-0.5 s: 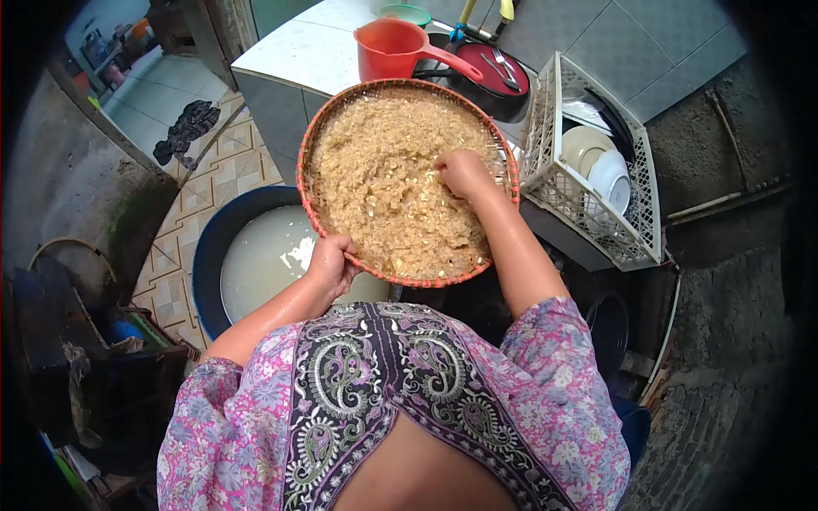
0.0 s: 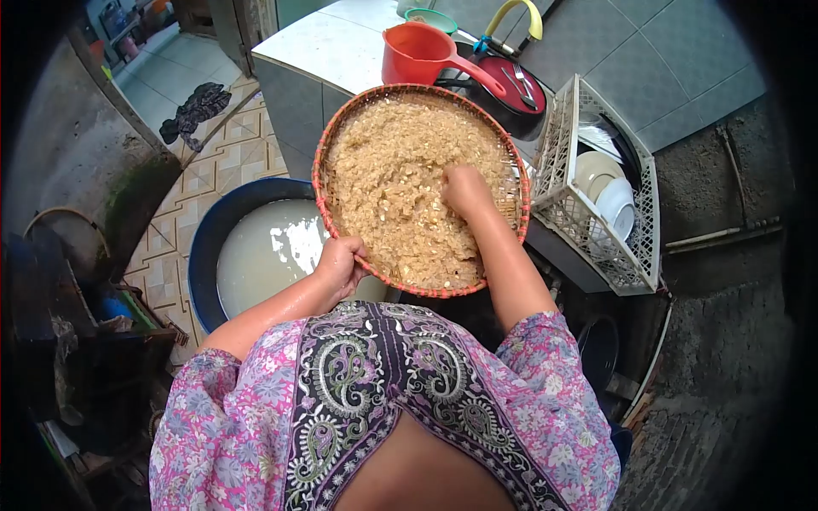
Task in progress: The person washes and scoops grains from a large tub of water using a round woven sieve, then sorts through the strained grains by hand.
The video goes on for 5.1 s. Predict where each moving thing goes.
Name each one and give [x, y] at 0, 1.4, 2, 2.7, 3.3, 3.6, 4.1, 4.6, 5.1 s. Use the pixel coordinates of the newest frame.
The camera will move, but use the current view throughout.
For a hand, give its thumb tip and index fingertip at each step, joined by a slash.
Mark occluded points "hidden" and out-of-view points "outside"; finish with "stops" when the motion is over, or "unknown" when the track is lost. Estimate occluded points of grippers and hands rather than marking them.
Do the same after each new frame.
right hand: [451, 184]/[449, 181] [447, 175]/[445, 173] [433, 187]/[432, 186] [431, 178]/[428, 179] [433, 183]/[428, 181] [430, 184]/[428, 186] [424, 191]/[420, 187] [453, 166]/[451, 166] [439, 212]/[433, 204]

